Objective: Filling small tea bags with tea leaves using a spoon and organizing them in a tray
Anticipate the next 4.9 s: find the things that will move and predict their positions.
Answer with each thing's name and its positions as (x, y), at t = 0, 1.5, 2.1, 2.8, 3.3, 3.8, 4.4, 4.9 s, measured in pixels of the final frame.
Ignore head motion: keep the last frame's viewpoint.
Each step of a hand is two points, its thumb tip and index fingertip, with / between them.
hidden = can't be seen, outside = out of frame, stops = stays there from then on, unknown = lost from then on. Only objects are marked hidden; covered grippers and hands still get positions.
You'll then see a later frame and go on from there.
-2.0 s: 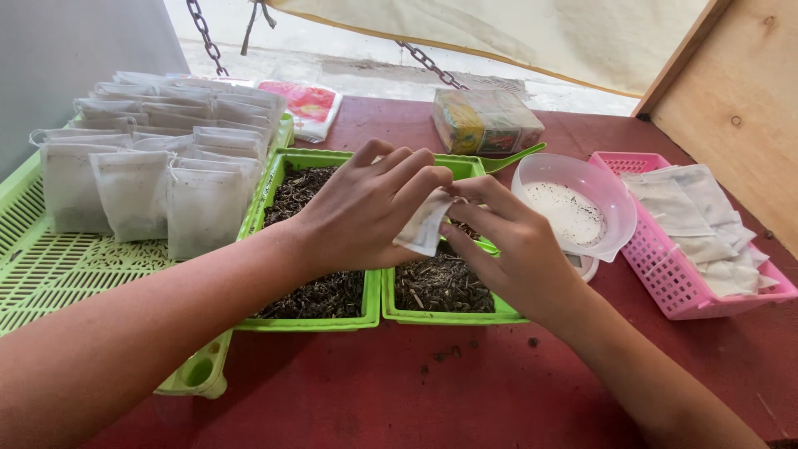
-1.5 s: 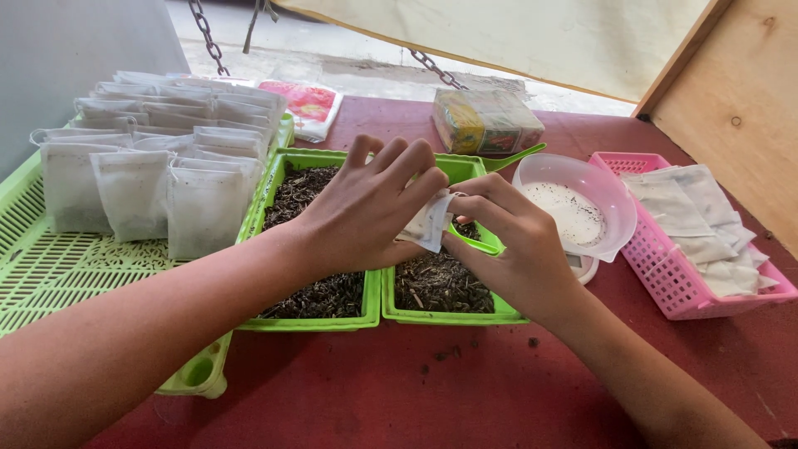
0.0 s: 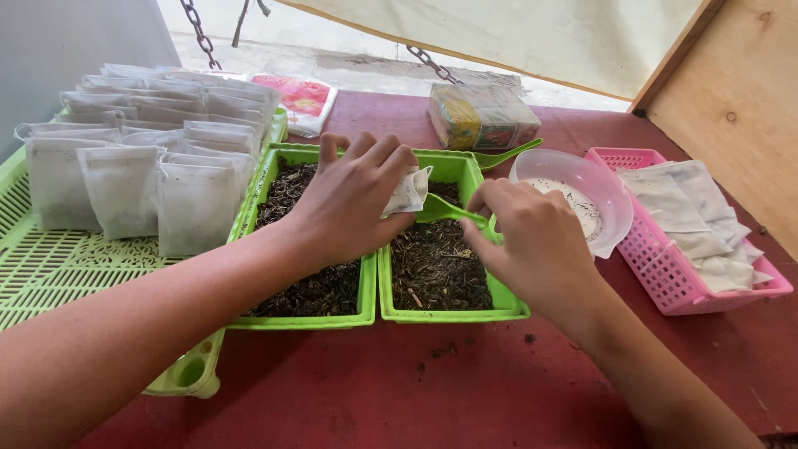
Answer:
white drawstring tea bag: (408, 191) (410, 189) (393, 170) (391, 167) (397, 173) (411, 198) (401, 192) (390, 175)
green plastic spoon: (451, 212) (466, 250) (465, 209) (467, 198) (470, 208) (485, 195) (449, 181) (440, 159)
left hand: (414, 217)/(410, 171) (410, 219)/(411, 160) (402, 194)/(397, 156) (398, 191)/(396, 154) (404, 197)/(404, 154) (411, 224)/(419, 180) (424, 218)/(416, 185) (418, 193)/(416, 178)
right hand: (461, 225)/(475, 219) (479, 214)/(472, 229) (494, 186)/(475, 192) (510, 167)/(491, 173) (513, 175)/(495, 183) (542, 161)/(514, 166) (465, 189)/(461, 179) (470, 188)/(491, 215)

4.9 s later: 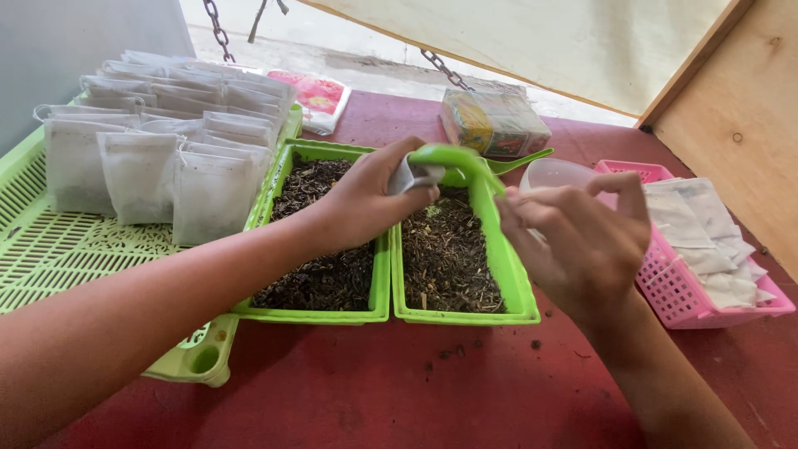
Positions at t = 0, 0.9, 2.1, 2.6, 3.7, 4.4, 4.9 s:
white drawstring tea bag: (411, 176) (431, 184) (467, 159) (471, 161) (480, 168) (477, 187) (484, 158)
green plastic spoon: (464, 162) (461, 237) stops
left hand: (438, 195)/(437, 180) (431, 167)/(449, 127) (446, 213)/(446, 184) (452, 208)/(452, 200) (454, 189)/(449, 200) (451, 195)/(437, 193) (453, 202)/(450, 196)
right hand: (493, 193)/(513, 219) (481, 218)/(487, 145) (477, 204)/(482, 211) (480, 207)/(475, 205) (483, 214)/(477, 201) (482, 210)/(477, 191) (486, 207)/(478, 193)

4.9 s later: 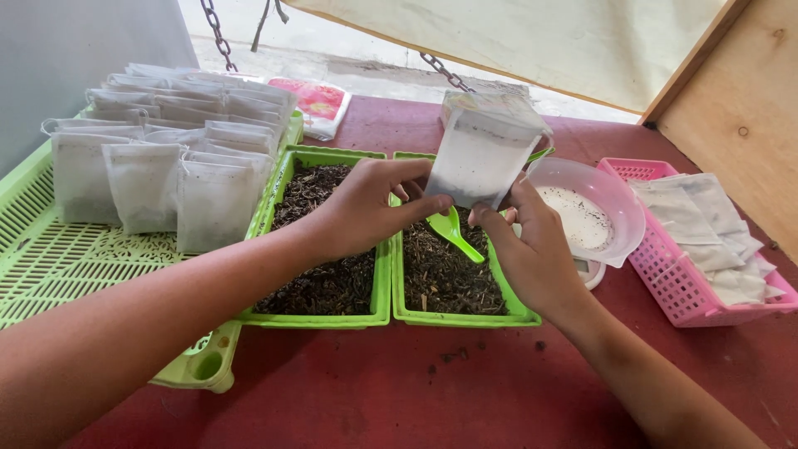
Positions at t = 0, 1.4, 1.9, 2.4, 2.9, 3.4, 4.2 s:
white drawstring tea bag: (480, 158) (467, 178) (471, 182) (474, 169) (465, 177) (459, 181) (439, 198)
left hand: (449, 203)/(447, 197) (453, 216)/(452, 204) (459, 208)/(457, 203) (448, 207)/(443, 209) (455, 221)/(442, 216) (451, 216)/(456, 191) (436, 190)/(432, 211)
right hand: (483, 207)/(475, 194) (477, 209)/(467, 187) (470, 218)/(464, 197) (476, 212)/(463, 200) (480, 203)/(466, 186) (485, 196)/(471, 180) (468, 204)/(474, 213)

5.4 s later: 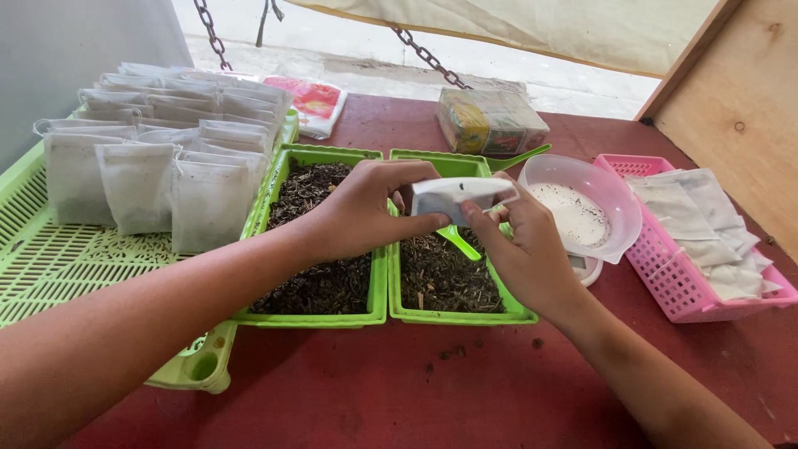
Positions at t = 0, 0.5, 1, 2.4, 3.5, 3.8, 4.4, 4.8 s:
white drawstring tea bag: (458, 198) (451, 192) (456, 169) (458, 184) (452, 199) (449, 201) (464, 188) (460, 184)
left hand: (444, 217)/(449, 194) (421, 175)/(415, 213) (449, 208)/(446, 210) (442, 191)/(449, 178) (443, 205)/(448, 184) (437, 201)/(440, 190) (456, 212)/(462, 181) (447, 202)/(450, 180)
right hand: (472, 202)/(467, 203) (469, 200)/(459, 191) (458, 211)/(457, 199) (478, 206)/(464, 200) (476, 206)/(465, 211) (475, 204)/(461, 221) (497, 189)/(474, 229) (469, 203)/(456, 221)

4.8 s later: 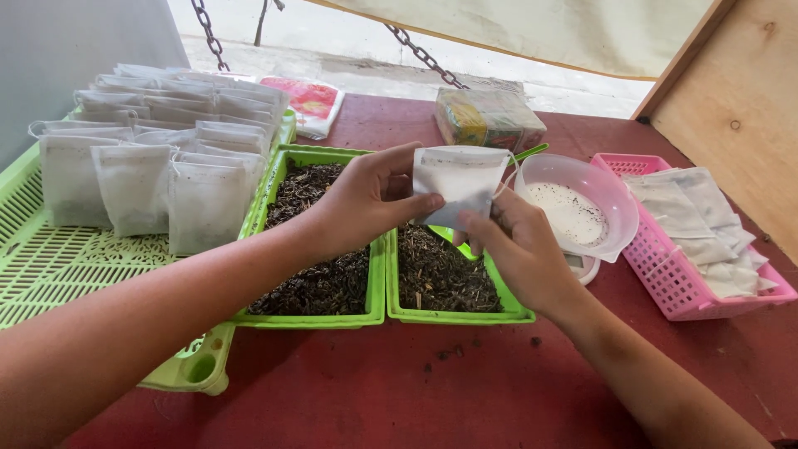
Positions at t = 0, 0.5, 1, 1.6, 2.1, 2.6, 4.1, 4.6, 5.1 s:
white drawstring tea bag: (458, 185) (454, 203) (447, 199) (461, 202) (454, 196) (454, 206) (574, 201) (584, 199) (584, 199)
left hand: (444, 202)/(447, 180) (441, 212)/(435, 190) (444, 216)/(443, 211) (449, 220)/(449, 220) (439, 203)/(443, 221) (444, 214)/(449, 214) (572, 191)/(572, 177) (577, 136)/(548, 140) (570, 154)/(532, 169)
right hand: (466, 203)/(453, 221) (458, 217)/(453, 224) (463, 216)/(452, 217) (476, 202)/(457, 214) (460, 214)/(460, 219) (464, 203)/(454, 212) (604, 203)/(599, 189) (620, 180)/(630, 162) (655, 182)/(632, 190)

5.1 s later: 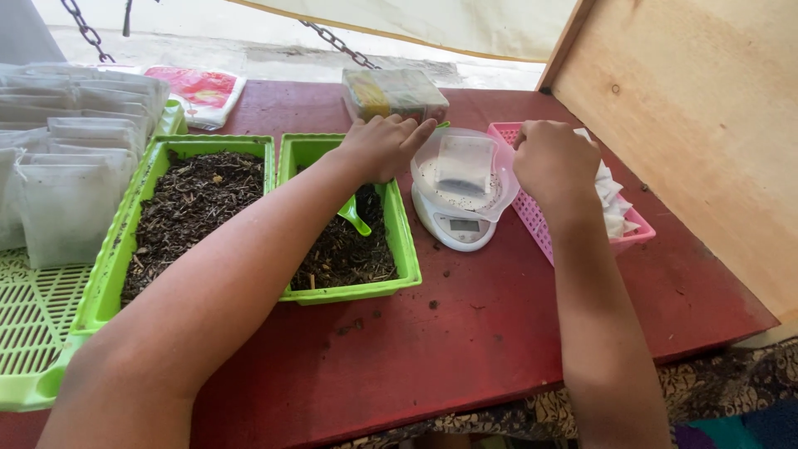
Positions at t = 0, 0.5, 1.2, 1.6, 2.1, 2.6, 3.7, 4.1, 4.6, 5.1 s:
right hand: (531, 144)/(516, 153) (523, 151)/(519, 157) (532, 133)/(538, 126) (535, 137)/(546, 129) (535, 144)/(536, 141) (526, 139)/(524, 142) (506, 141)/(522, 138) (504, 144)/(520, 142) (494, 147)/(517, 139) (493, 148)/(517, 140)

